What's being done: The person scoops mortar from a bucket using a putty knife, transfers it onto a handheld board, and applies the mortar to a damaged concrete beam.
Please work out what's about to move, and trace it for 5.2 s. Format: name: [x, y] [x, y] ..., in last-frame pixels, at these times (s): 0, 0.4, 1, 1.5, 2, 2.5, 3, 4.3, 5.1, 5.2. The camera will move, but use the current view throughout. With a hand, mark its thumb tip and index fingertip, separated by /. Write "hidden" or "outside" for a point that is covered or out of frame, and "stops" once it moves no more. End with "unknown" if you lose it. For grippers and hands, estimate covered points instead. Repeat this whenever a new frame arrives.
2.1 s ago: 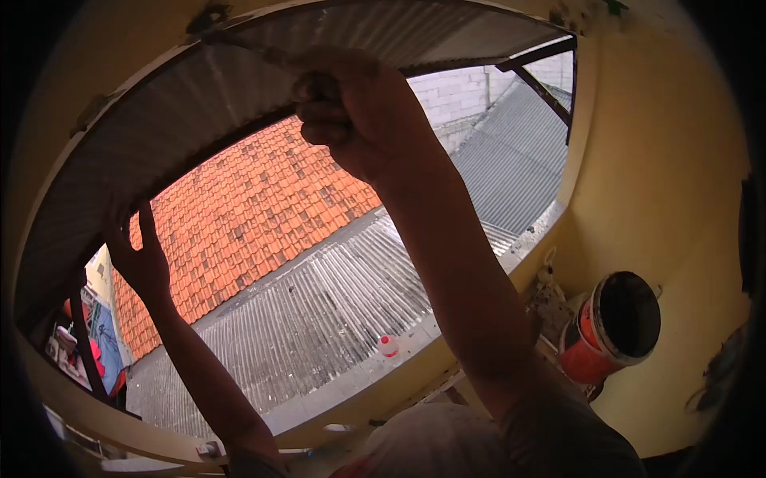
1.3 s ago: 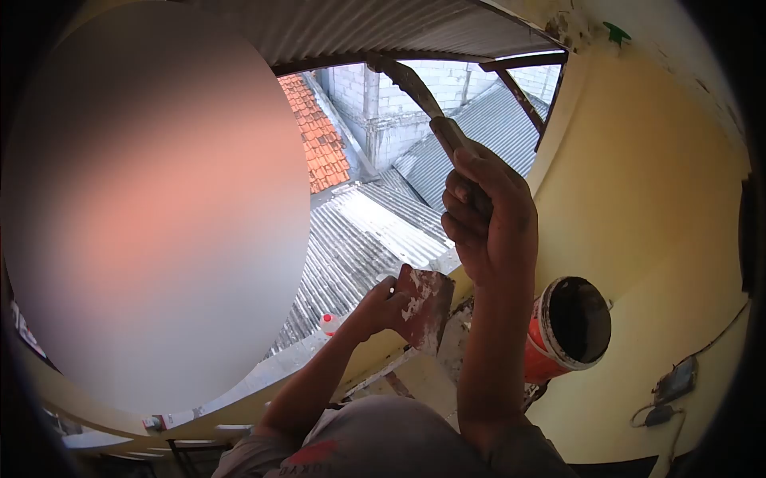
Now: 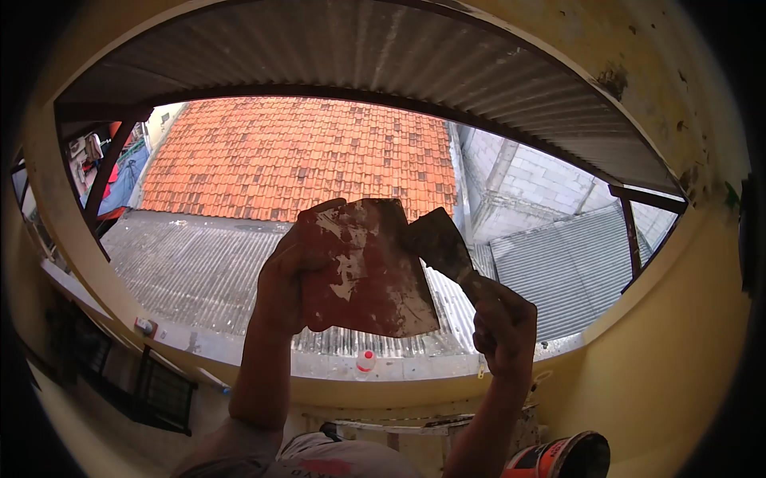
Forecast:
metal putty knife: [462, 272] [461, 267] [397, 230] [268, 29] [272, 7] outside [330, 21] outside outside outside
red plaster-stained mortar board: [365, 269] [387, 237] [319, 245] [250, 242] [223, 259] [230, 259] [252, 123] [260, 107] [252, 58] [251, 59]
left hand: [322, 250]/[338, 207] [369, 223]/[367, 166] [296, 239]/[285, 209] [225, 245]/[214, 222] [199, 265]/[189, 245] [208, 264]/[195, 242] [208, 122]/[229, 115] [224, 105]/[240, 95] [220, 55]/[249, 52] [221, 57]/[249, 54]
right hand: [480, 303]/[477, 282] [450, 308]/[464, 282] [414, 281]/[401, 247] [292, 42]/[296, 52] [301, 17]/[295, 21] [368, 1]/[373, 5] [372, 22]/[379, 28] outside outside outside

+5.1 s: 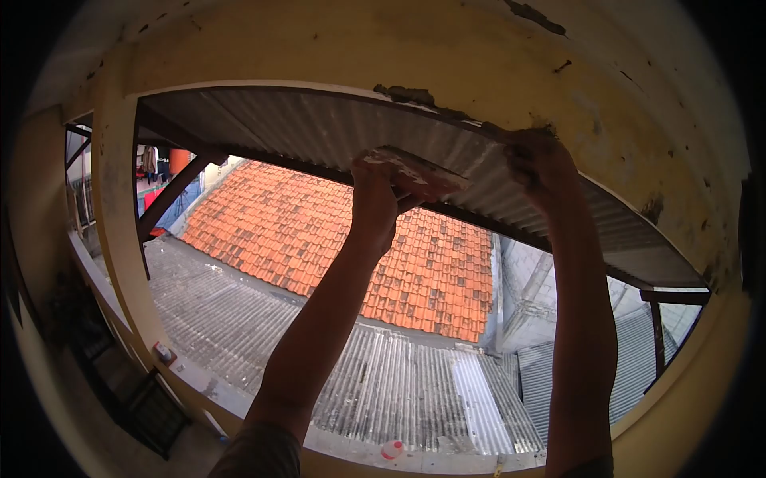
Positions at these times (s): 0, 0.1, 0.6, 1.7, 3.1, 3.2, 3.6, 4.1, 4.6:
metal putty knife: [485, 128] [490, 129] [513, 185] [466, 323] [457, 334] [462, 338] [474, 361] [494, 350] [488, 341]
red plaster-stained mortar board: [410, 174] [409, 175] [419, 217] [388, 309] [412, 348] [413, 349] [408, 335] [358, 327] [391, 367]
left hand: [381, 160]/[407, 167] [382, 162]/[406, 169] [384, 202]/[397, 194] [348, 288]/[368, 276] [370, 344]/[377, 317] [370, 344]/[380, 316] [369, 339]/[371, 308] [334, 340]/[313, 300] [358, 370]/[356, 339]
right hand: [515, 133]/[512, 136] [528, 135]/[521, 138] [529, 224]/[532, 195] [498, 337]/[478, 323] [456, 369]/[457, 348] [459, 373]/[461, 354] [467, 390]/[470, 370] [498, 369]/[503, 344] [481, 361]/[492, 351]

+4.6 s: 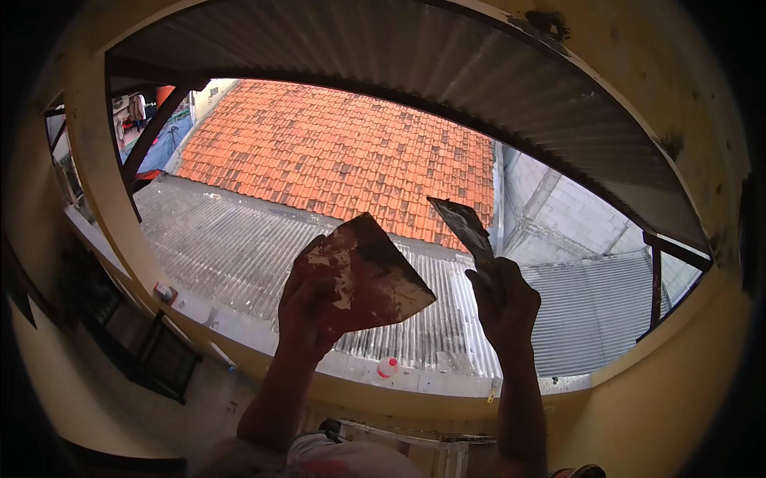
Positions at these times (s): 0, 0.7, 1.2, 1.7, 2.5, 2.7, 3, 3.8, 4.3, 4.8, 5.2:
metal putty knife: [481, 251] [442, 305] [508, 289] [450, 315] [445, 323] [439, 323] [440, 327] [443, 237] [399, 11] outside outside
red plaster-stained mortar board: [365, 277] [372, 279] [323, 254] [335, 272] [342, 279] [353, 286] [366, 299] [321, 301] [317, 327] [313, 331] [310, 336]
left hand: [325, 282]/[325, 244] [329, 289]/[333, 260] [296, 276]/[274, 231] [306, 291]/[272, 242] [327, 311]/[284, 256] [346, 321]/[310, 264] [345, 328]/[354, 288] [309, 328]/[302, 289] [306, 340]/[299, 318] [306, 344]/[298, 320] [300, 348]/[291, 320]
right hand: [472, 275]/[486, 264] [441, 308]/[439, 292] [517, 303]/[511, 292] [467, 326]/[461, 311] [462, 333]/[454, 316] [453, 335]/[444, 316] [456, 335]/[445, 317] [465, 221]/[442, 211] [418, 8]/[405, 14] outside outside

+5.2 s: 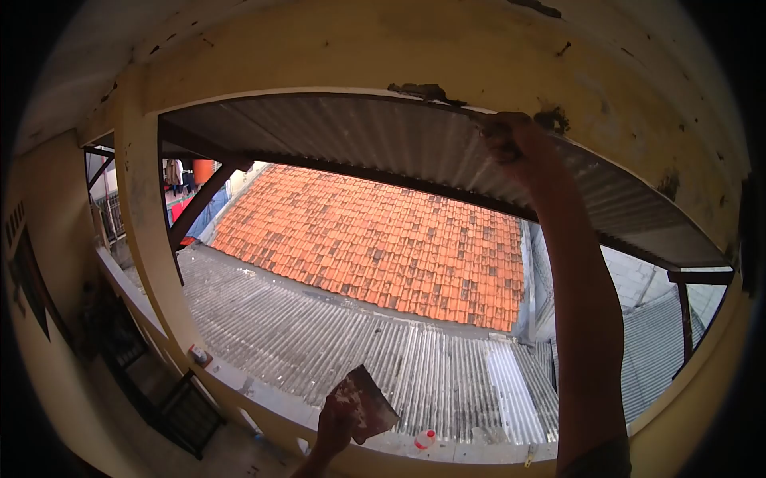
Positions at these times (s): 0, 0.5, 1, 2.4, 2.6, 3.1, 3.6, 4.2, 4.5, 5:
metal putty knife: [473, 116] [492, 123] [491, 248] [459, 195] [457, 154] [481, 120] [486, 140] [474, 111] [503, 118] [469, 129]
red plaster-stained mortar board: [363, 403] [441, 258] [421, 292] [416, 359] [411, 364] [400, 359] [401, 346] [385, 351] [393, 352] [403, 280]
left hand: [353, 413]/[345, 388] [423, 250]/[427, 246] [394, 290]/[398, 283] [395, 369]/[381, 345] [390, 373]/[378, 349] [379, 367]/[370, 344] [370, 350]/[373, 336] [362, 360]/[358, 341] [370, 359]/[366, 340] [365, 285]/[370, 270]
right hand: [495, 110]/[492, 114] [506, 122]/[500, 130] [519, 272]/[505, 268] [472, 197]/[460, 217] [471, 156]/[461, 167] [502, 123]/[497, 124] [490, 140]/[484, 145] [498, 109]/[494, 113] [530, 118]/[522, 122] [490, 122]/[485, 128]

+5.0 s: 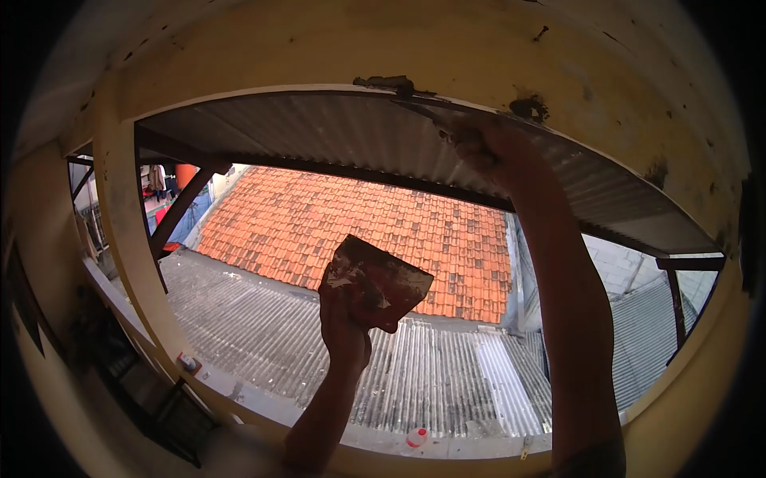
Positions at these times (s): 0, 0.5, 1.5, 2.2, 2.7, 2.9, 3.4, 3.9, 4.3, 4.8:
metal putty knife: [439, 122] [452, 107] [490, 169] [451, 213] [456, 122] [450, 101] [444, 103] [480, 84] [476, 81] [525, 95]
red plaster-stained mortar board: [377, 282] [382, 278] [395, 171] [398, 248] [384, 236] [392, 175] [386, 122] [392, 117] [388, 117] [391, 107]
left hand: [337, 289]/[343, 273] [340, 283]/[347, 270] [349, 165]/[375, 161] [374, 254]/[368, 225] [338, 235]/[350, 223] [349, 168]/[371, 164] [356, 116]/[374, 111] [350, 109]/[372, 109] [356, 109]/[380, 108] [383, 104]/[400, 105]
right hand: [462, 113]/[457, 120] [482, 102]/[483, 101] [507, 181]/[511, 202] [462, 235]/[447, 229] [461, 143]/[464, 129] [463, 124]/[462, 99] [483, 121]/[447, 102] [512, 99]/[480, 82] [508, 106]/[485, 74] [561, 132]/[539, 89]

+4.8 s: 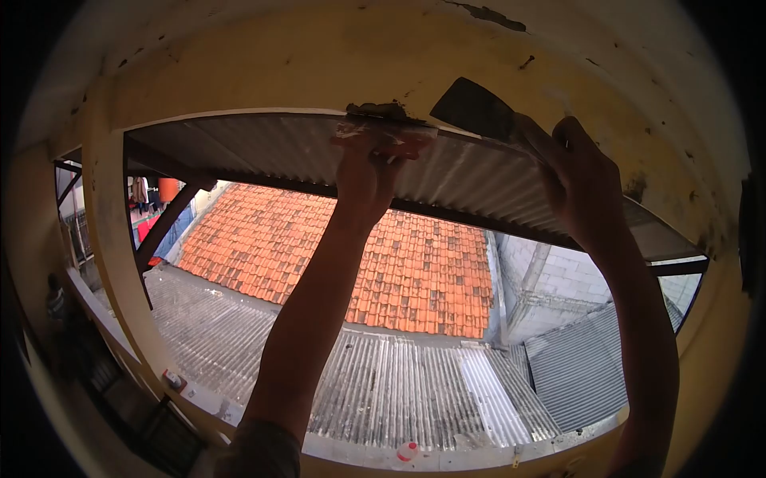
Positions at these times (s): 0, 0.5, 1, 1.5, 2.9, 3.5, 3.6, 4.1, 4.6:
metal putty knife: [512, 127] [599, 176] [699, 339] hidden outside hidden hidden [672, 377] [485, 130]
red plaster-stained mortar board: [384, 135] [391, 123] [391, 119] hidden hidden hidden hidden [395, 117] [397, 118]
left hand: [377, 132]/[393, 133] [386, 122]/[399, 118] [378, 117]/[383, 102] [472, 148]/[482, 141] [537, 154]/[545, 155] [502, 133]/[513, 133] [483, 126]/[495, 126] [376, 103]/[386, 96] [381, 112]/[397, 110]
right hand: [544, 160]/[525, 122] [627, 215]/[617, 170] [706, 368]/[715, 335] unknown

